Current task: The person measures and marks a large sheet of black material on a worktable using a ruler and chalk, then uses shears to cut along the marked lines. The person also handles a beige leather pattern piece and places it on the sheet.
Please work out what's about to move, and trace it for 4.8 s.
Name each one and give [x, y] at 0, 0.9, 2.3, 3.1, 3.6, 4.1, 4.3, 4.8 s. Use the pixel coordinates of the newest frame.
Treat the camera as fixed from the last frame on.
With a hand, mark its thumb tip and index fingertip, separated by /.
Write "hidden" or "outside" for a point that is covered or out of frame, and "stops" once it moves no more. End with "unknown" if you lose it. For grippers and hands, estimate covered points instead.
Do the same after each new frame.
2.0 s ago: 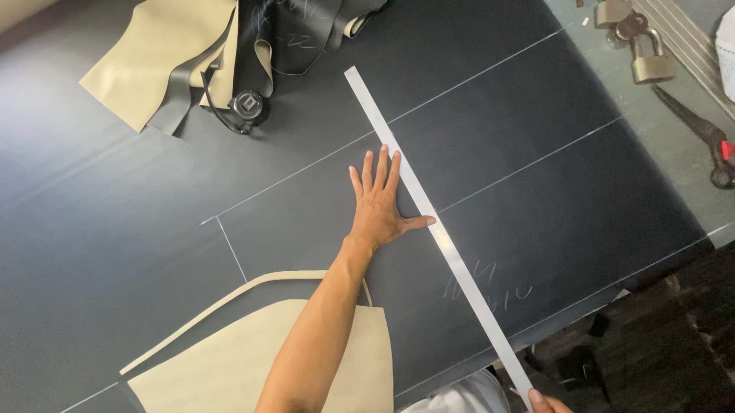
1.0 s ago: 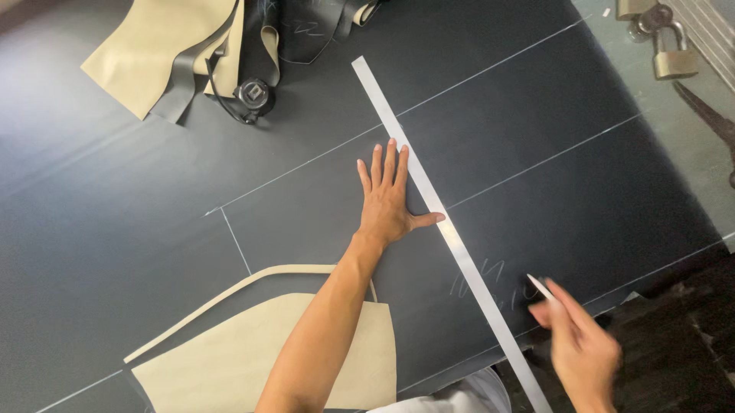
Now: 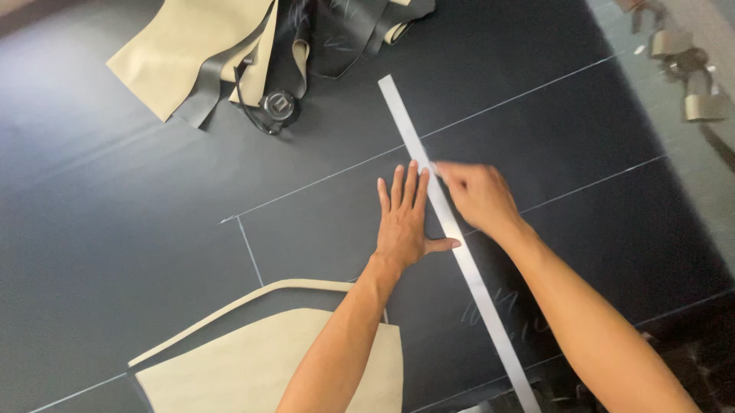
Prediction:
long metal ruler: [464, 255] [609, 178] hidden hidden [649, 138] stops
white chalk pencil: [435, 166] hidden hidden hidden [540, 280] [563, 171] [574, 118] outside
beige leather pattern piece: [264, 360] [264, 360] [300, 331] [312, 325] [485, 324] [455, 347] [461, 316] outside
left hand: [457, 252]/[419, 172] [445, 241]/[409, 198] [406, 359]/[373, 349] [401, 343]/[380, 327] [451, 394]/[435, 356] [421, 377]/[410, 350] [425, 367]/[413, 342] [459, 345]/[429, 338]
right hand: [443, 170]/[435, 160] [653, 350]/[672, 322] unknown

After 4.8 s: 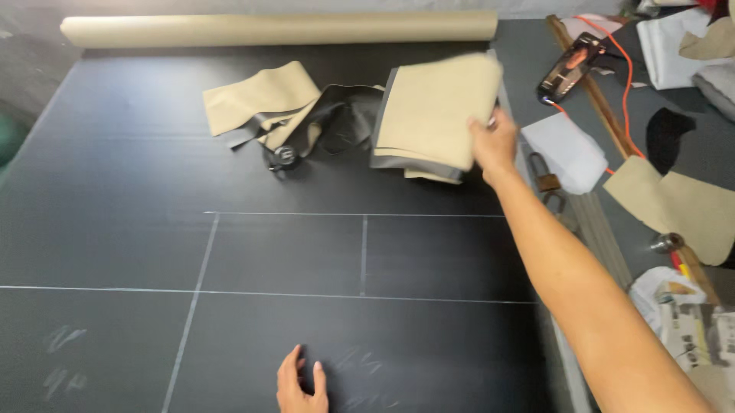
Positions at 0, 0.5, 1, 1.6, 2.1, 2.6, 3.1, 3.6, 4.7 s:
white chalk pencil: [491, 123] [485, 143] [485, 143] hidden hidden hidden hidden hidden hidden
beige leather pattern piece: [436, 117] [415, 133] stops
red and black handled shears: [581, 339] [581, 339] [563, 318] [563, 354] [562, 390] [547, 389] [541, 388] [509, 390] [424, 394]
large black leather sheet: [264, 212] [264, 212] [264, 212] [264, 212] [383, 263] [388, 270] [384, 271] [380, 272] [353, 253]
left hand: [320, 363]/[299, 346] [372, 383]/[335, 373] [383, 382]/[332, 394] [456, 404]/[445, 392] outside/[453, 402] outside outside outside/[463, 407] outside/[448, 402]
right hand: [468, 127]/[479, 116] [502, 168]/[502, 159] [558, 354]/[567, 317] [556, 344]/[536, 345] outside/[594, 406] outside/[567, 404] outside/[574, 404] outside/[545, 405] outside/[457, 407]

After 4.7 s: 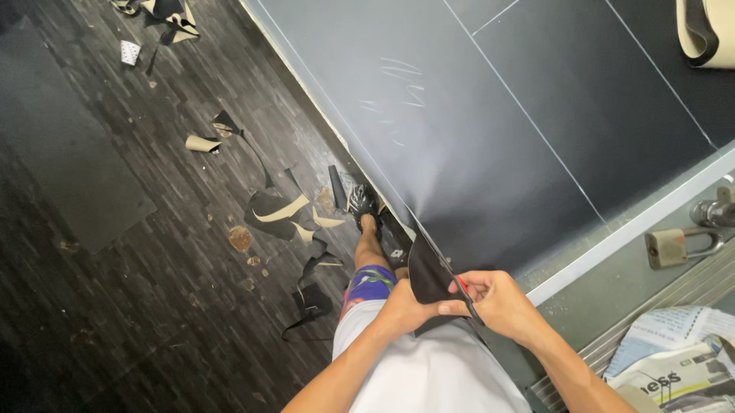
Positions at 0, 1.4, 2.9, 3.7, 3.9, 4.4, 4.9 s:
red and black handled shears: [448, 266] [372, 173] [387, 161] [375, 142] [355, 116] [325, 86] [291, 37]
large black leather sheet: [517, 115] [555, 60] stops
narrow black leather strip: [425, 275] [416, 284] [335, 124] [347, 134] [338, 134] [332, 136] [336, 130]
left hand: [450, 308]/[447, 290] [428, 293]/[422, 274] [339, 111]/[334, 116] [360, 145]/[354, 146] [354, 149]/[354, 144] [353, 154]/[347, 152] [353, 157]/[347, 159]
right hand: [444, 311]/[455, 301] [360, 208]/[375, 204] [373, 194]/[389, 192] [364, 176]/[381, 174] [346, 152]/[358, 151] [315, 114]/[332, 115] [277, 64]/[297, 69]

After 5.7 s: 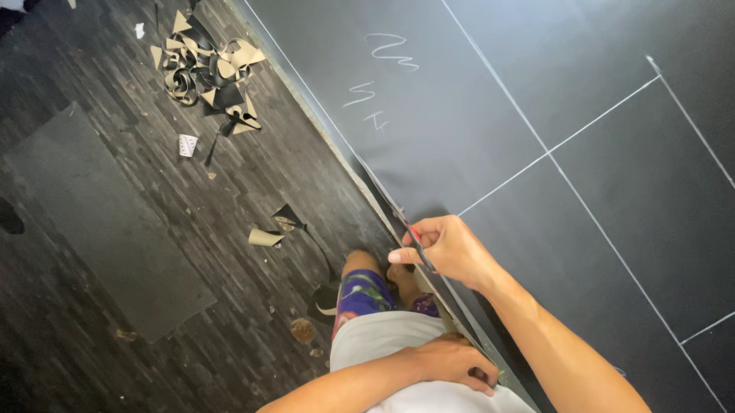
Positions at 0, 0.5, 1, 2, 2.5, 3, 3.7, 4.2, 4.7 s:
red and black handled shears: [401, 215] [399, 198] [400, 192] [331, 111] [294, 69] [261, 30] [228, 2] [233, 4] [321, 55]
narrow black leather strip: [457, 333] [378, 204] [366, 169] [358, 181] [351, 174] [353, 177] [361, 187] [369, 193] [236, 22]
left hand: [486, 399]/[484, 390] [358, 194]/[351, 177] [367, 163]/[364, 168] [370, 183]/[370, 177] [368, 188]/[365, 190] [368, 194]/[368, 195] [373, 209]/[372, 211] [381, 227]/[383, 225] outside
right hand: [394, 258]/[409, 254] [396, 240]/[410, 233] [393, 232]/[407, 222] [323, 145]/[343, 147] [284, 104]/[306, 108] [252, 69]/[278, 74] [217, 41]/[243, 47] [212, 33]/[244, 43] [296, 87]/[316, 97]

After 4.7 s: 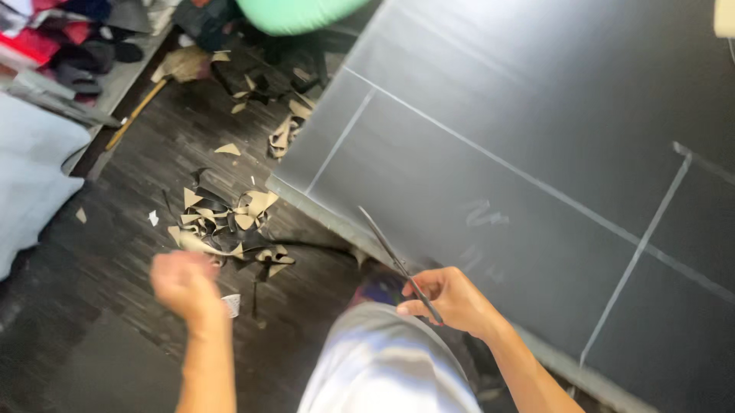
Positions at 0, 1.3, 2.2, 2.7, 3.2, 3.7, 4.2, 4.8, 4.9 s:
red and black handled shears: [401, 266] [324, 213] [341, 178] [356, 143] [364, 124] [371, 115] [495, 257] [556, 373] [561, 371]
left hand: [193, 259]/[189, 257] [323, 157]/[333, 123] [322, 164]/[333, 132] [319, 164]/[332, 130] [317, 167]/[331, 135] [319, 164]/[331, 130] [347, 132]/[363, 97] [586, 295]/[608, 254] [590, 305]/[610, 260]
right hand: [399, 312]/[408, 303] [279, 231]/[295, 239] [298, 196]/[310, 205] [320, 155]/[324, 169] [334, 132]/[338, 147] [339, 118]/[343, 136] [461, 264]/[458, 267] [536, 393]/[529, 390] [541, 393]/[532, 390]

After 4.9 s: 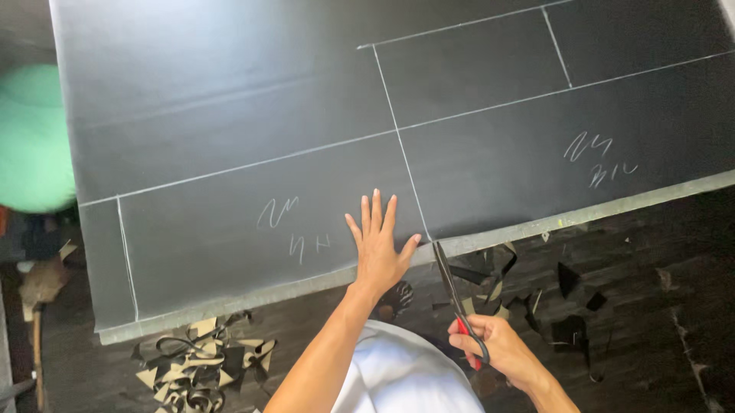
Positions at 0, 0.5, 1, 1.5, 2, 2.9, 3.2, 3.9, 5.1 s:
red and black handled shears: [456, 301] [453, 293] [448, 279] [440, 251] [435, 225] [408, 132] [403, 116] [398, 80] [734, 50]
left hand: [417, 240]/[392, 198] [422, 238]/[398, 194] [424, 236]/[400, 192] [422, 234]/[391, 189] [423, 232]/[389, 186] [420, 226]/[387, 185] [419, 230]/[387, 187] [424, 244]/[391, 197] [654, 107]/[622, 73]
right hand: [452, 339]/[451, 338] [445, 332]/[449, 329] [439, 319]/[446, 317] [431, 290]/[438, 289] [423, 253]/[429, 255] [397, 158]/[403, 165] [392, 138]/[397, 147] [385, 100]/[394, 111] outside

